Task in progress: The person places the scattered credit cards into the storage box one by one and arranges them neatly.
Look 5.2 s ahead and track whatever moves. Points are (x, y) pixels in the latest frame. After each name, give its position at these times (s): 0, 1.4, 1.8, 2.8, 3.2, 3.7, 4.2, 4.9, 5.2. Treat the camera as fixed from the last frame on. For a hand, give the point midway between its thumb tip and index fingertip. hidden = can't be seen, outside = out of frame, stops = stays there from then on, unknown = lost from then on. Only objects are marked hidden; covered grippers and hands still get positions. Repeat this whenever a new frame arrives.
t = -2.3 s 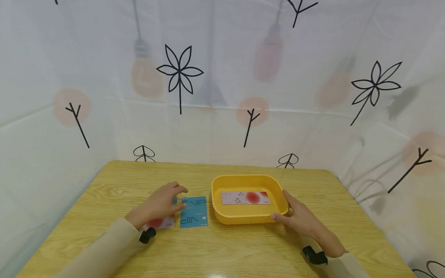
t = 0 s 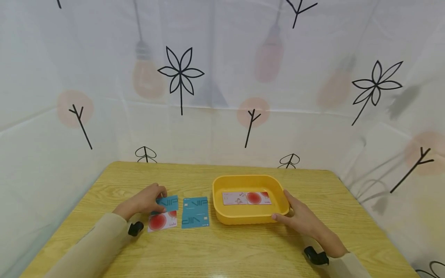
blue VIP card: (168, 203) (164, 201) (165, 200) (176, 193) (186, 189) (197, 183) (212, 183) (234, 190) (241, 192)
left hand: (171, 206) (166, 199) (166, 196) (178, 190) (186, 186) (197, 179) (213, 179) (235, 186) (243, 188)

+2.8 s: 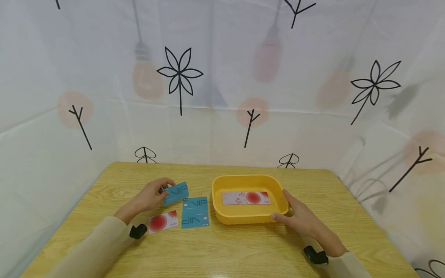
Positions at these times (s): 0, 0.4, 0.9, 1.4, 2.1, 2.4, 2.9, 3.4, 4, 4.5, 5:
blue VIP card: (175, 193) (185, 189) (196, 183) (211, 183) (233, 190) (241, 192) (251, 196) (260, 201) (264, 205) stops
left hand: (177, 190) (185, 186) (196, 179) (212, 179) (235, 186) (242, 188) (253, 193) (262, 198) (268, 202) (265, 206) (265, 207)

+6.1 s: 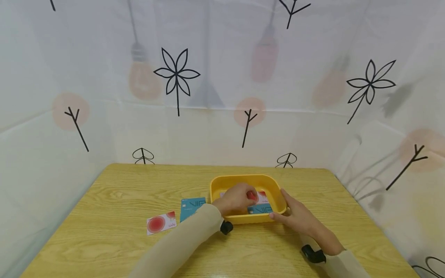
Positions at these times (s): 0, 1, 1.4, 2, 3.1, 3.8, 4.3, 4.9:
left hand: (263, 202) (243, 203) (233, 206) (209, 201) (200, 200) (198, 200) stops

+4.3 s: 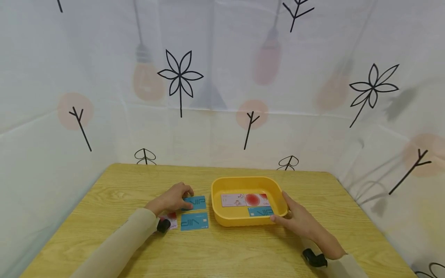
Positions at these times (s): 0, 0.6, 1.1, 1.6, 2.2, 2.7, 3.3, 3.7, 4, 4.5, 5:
blue VIP card: (195, 203) (195, 203) (194, 201) (194, 199) (194, 198) (193, 198) (193, 197) (192, 196) (193, 195) (195, 188) (206, 180)
left hand: (199, 203) (197, 202) (196, 203) (197, 202) (196, 199) (194, 197) (194, 195) (194, 194) (194, 193) (197, 186) (206, 179)

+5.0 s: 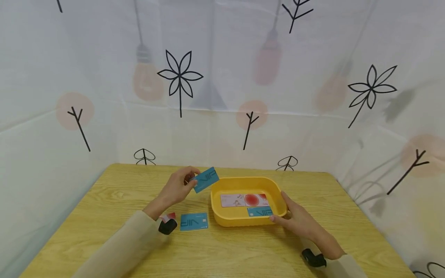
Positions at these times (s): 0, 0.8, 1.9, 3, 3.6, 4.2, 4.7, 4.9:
blue VIP card: (206, 180) (225, 191) (234, 204) (234, 207) (233, 207) (233, 208) stops
left hand: (206, 179) (226, 187) (238, 199) (238, 203) stops

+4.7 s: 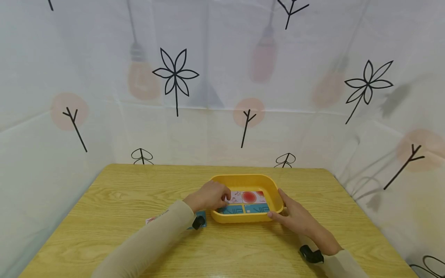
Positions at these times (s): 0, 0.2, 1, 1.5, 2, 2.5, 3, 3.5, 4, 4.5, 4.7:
left hand: (235, 204) (235, 203) (228, 200) (207, 203) (194, 214) (180, 220) (174, 223) (168, 223) stops

